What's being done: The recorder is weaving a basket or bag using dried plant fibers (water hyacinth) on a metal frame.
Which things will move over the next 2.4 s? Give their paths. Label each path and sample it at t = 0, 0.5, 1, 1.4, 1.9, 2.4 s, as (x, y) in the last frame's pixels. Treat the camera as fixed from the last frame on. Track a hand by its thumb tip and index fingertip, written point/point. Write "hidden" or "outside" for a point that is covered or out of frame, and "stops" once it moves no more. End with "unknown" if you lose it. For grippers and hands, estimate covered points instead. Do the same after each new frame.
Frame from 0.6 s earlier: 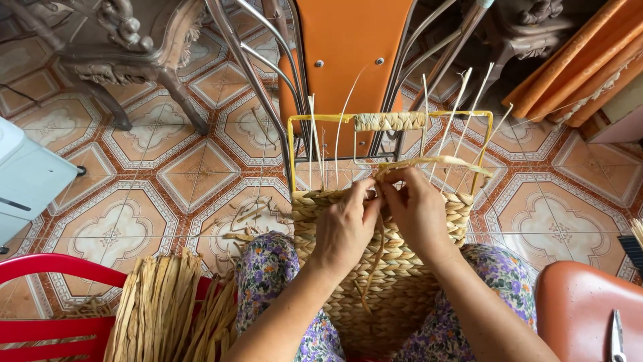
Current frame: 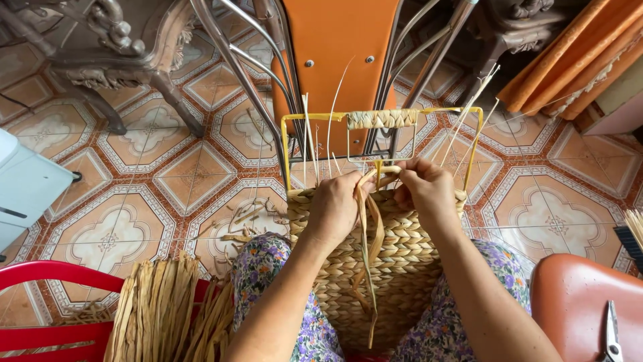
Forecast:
long pale dried fiber strand: (387, 171) (409, 165) (448, 168) (474, 192) (490, 208) (490, 208)
short tan dried fiber strand: (377, 241) (377, 241) (377, 241) (377, 241) (377, 241) (469, 177)
left hand: (374, 182)/(371, 188) (364, 180)/(366, 182) (287, 179)/(285, 174) (289, 180)/(308, 189) (309, 182)/(304, 167) (374, 200)/(392, 187)
right hand: (402, 172)/(395, 170) (420, 174)/(414, 174) (452, 173)/(445, 172) (505, 176)/(495, 180) (405, 237)/(389, 232) (515, 184)/(477, 184)

